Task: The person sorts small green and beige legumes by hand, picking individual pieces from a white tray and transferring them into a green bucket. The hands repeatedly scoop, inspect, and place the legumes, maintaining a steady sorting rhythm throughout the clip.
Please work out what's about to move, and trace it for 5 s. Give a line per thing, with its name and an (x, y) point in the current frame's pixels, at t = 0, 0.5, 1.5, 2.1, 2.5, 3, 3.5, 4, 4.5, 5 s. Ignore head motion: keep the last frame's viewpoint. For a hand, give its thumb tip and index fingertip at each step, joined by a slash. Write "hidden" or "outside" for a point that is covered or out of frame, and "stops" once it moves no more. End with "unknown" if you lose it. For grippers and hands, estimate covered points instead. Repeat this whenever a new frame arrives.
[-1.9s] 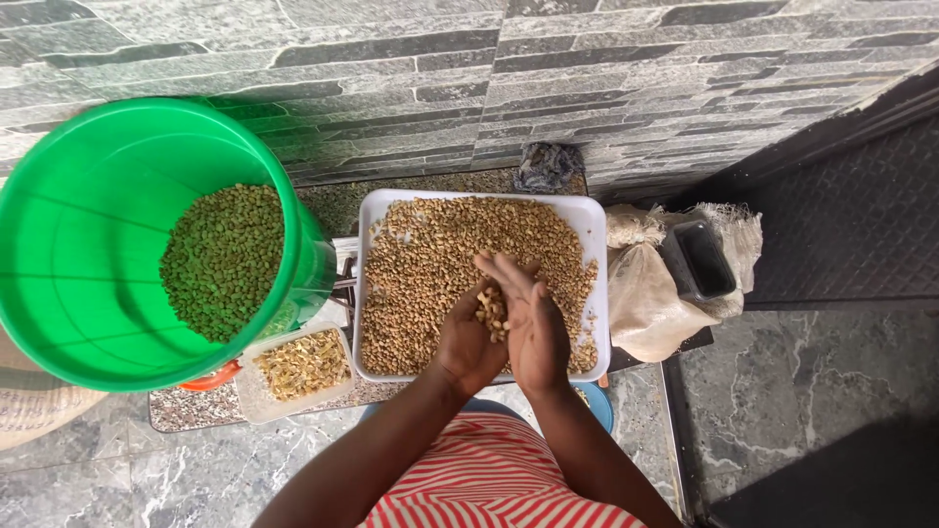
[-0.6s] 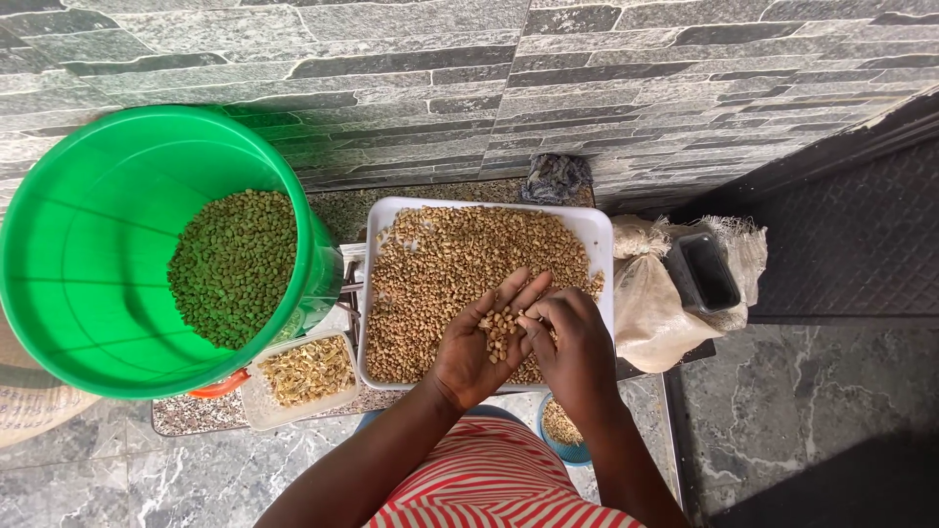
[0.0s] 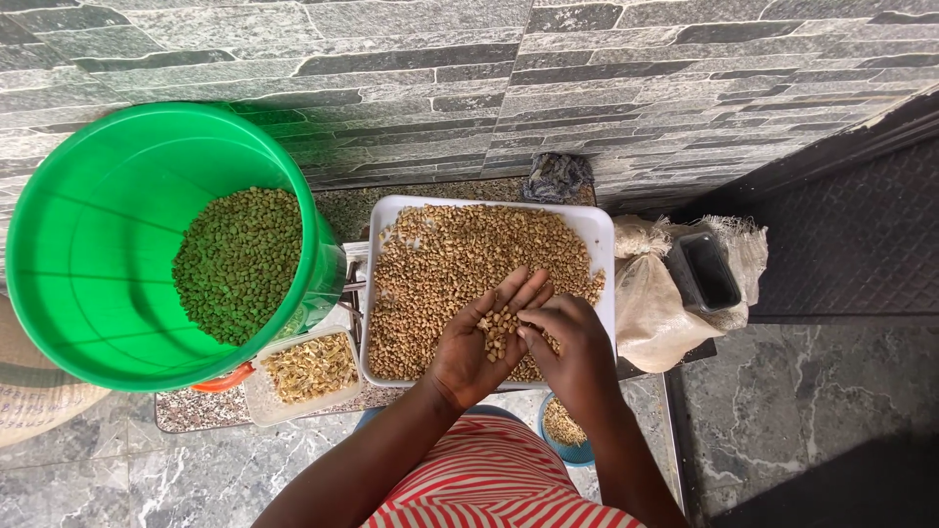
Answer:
handful of beige beans: (497, 330) (498, 332) (501, 330) (496, 335) (500, 334) (497, 344) (502, 338) (500, 349) (500, 340) (496, 324)
right hand: (522, 334)/(523, 315) (544, 316)/(540, 309) (540, 321)/(529, 314) (504, 350)/(499, 336) (557, 323)/(557, 321) (506, 339)/(505, 324) (524, 326)/(530, 320) (514, 345)/(502, 321) (541, 332)/(519, 319) (489, 362)/(492, 347)

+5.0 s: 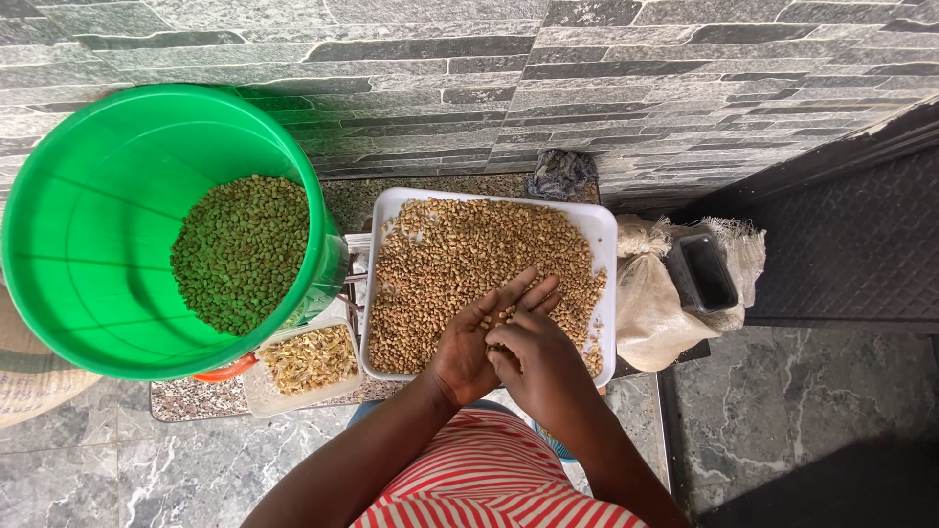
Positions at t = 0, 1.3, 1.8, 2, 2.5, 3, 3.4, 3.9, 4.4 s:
handful of beige beans: (497, 321) (481, 329) (485, 338) (474, 342) (418, 371) hidden hidden hidden hidden
left hand: (492, 289)/(535, 268) (467, 283)/(511, 256) (466, 298)/(505, 269) (460, 304)/(499, 271) (416, 353)/(428, 354) (318, 382)/(337, 371) (308, 387)/(330, 370) (312, 424)/(330, 436) (319, 388)/(333, 377)
right hand: (490, 359)/(493, 344) (510, 352)/(499, 303) (537, 348)/(524, 321) (489, 381)/(469, 349) (496, 359)/(478, 352) (427, 372)/(413, 371) (438, 367)/(426, 364) (548, 394)/(515, 375) (314, 391)/(317, 401)

